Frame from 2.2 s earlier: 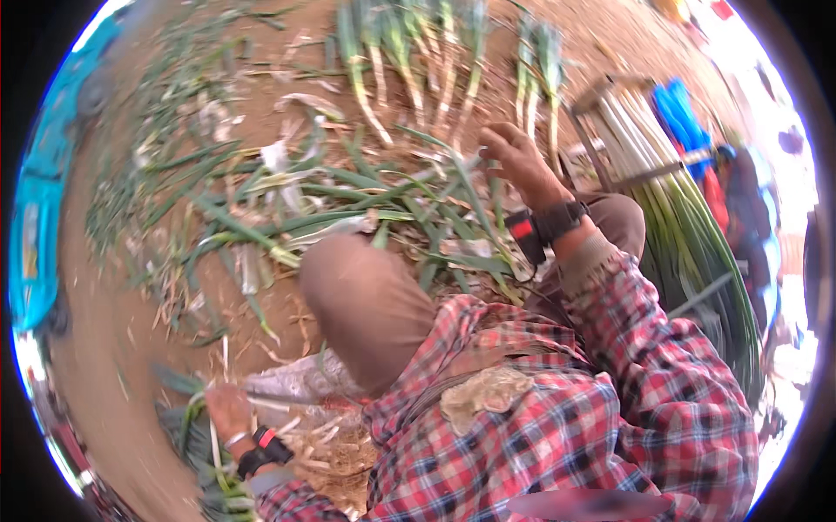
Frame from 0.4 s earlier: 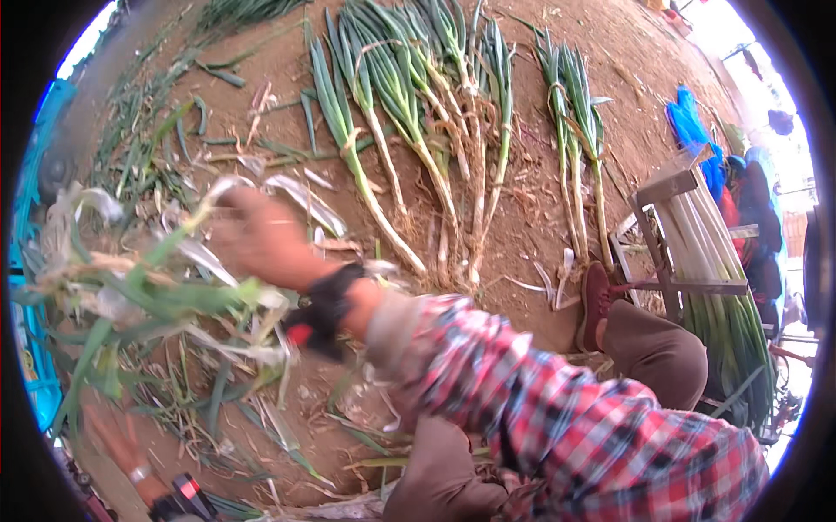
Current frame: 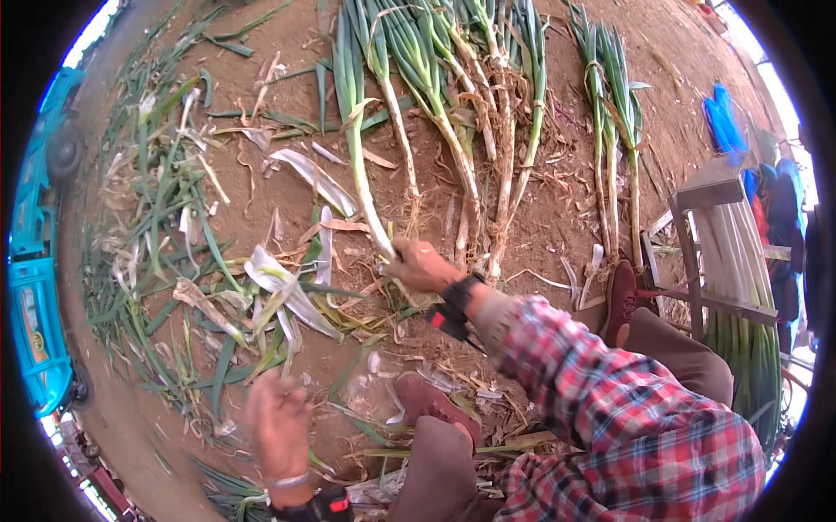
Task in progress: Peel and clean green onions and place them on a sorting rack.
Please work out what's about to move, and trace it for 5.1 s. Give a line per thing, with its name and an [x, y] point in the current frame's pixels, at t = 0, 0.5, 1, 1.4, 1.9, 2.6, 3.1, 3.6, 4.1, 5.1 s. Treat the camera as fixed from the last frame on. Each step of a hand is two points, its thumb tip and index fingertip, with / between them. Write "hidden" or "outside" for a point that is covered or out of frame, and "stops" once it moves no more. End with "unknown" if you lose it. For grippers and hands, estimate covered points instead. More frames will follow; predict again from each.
long green onion: [355, 146] [353, 314] [730, 274] hidden outside outside hidden outside hidden hidden
left hand: [257, 392]/[269, 371] [414, 391]/[383, 344] unknown
right hand: [389, 268]/[395, 257] [530, 449]/[530, 442] [629, 484]/[642, 482] outside outside outside unknown

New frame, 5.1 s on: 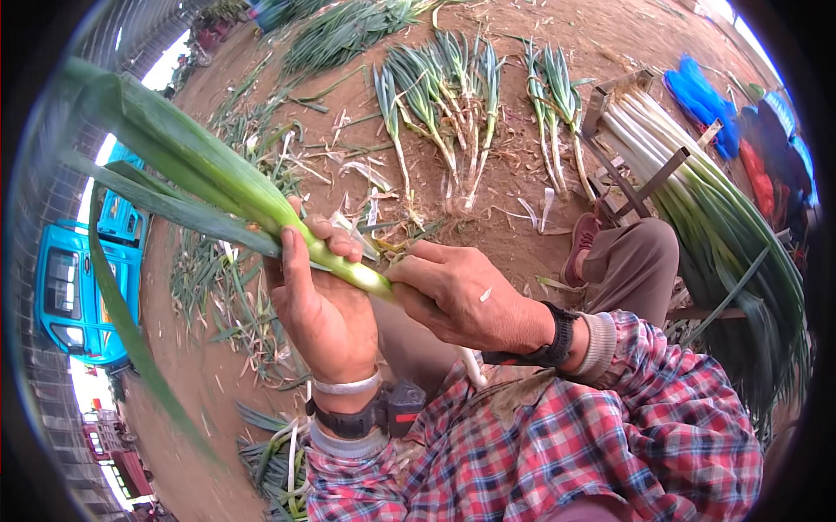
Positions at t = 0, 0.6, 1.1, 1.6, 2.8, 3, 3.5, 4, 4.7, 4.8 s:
long green onion: [287, 224] [269, 244] [297, 241] [286, 262] [256, 287] [243, 308] [242, 321] [265, 328] [273, 328] [274, 330]
left hand: [282, 234]/[292, 198] [252, 248]/[297, 197] [312, 234]/[309, 200] [258, 245]/[268, 215] [221, 260]/[218, 229] [178, 286]/[180, 255] [155, 312]/[163, 273] [174, 319]/[198, 318] [205, 316]/[214, 302] [204, 318]/[213, 304]
right hand: [403, 303]/[406, 287] [413, 291]/[407, 290] [383, 302]/[399, 288] [479, 243]/[456, 262] [427, 347]/[430, 328] [513, 330]/[510, 324] [385, 327]/[375, 307] [435, 303]/[430, 285] [418, 308]/[414, 295] [415, 310]/[413, 298]

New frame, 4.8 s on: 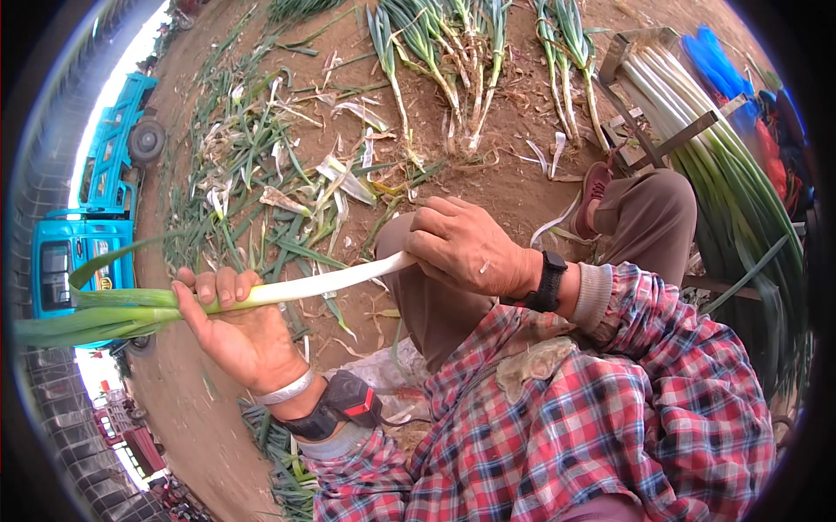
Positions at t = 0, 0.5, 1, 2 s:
long green onion: [255, 296] [257, 300] [260, 303] [261, 319]
left hand: [176, 291]/[185, 274] [180, 291]/[191, 285] [175, 298]/[187, 287] [169, 322]/[183, 308]
right hand: [421, 262]/[418, 249] [413, 269]/[418, 259] [412, 272]/[412, 256] [427, 282]/[417, 265]

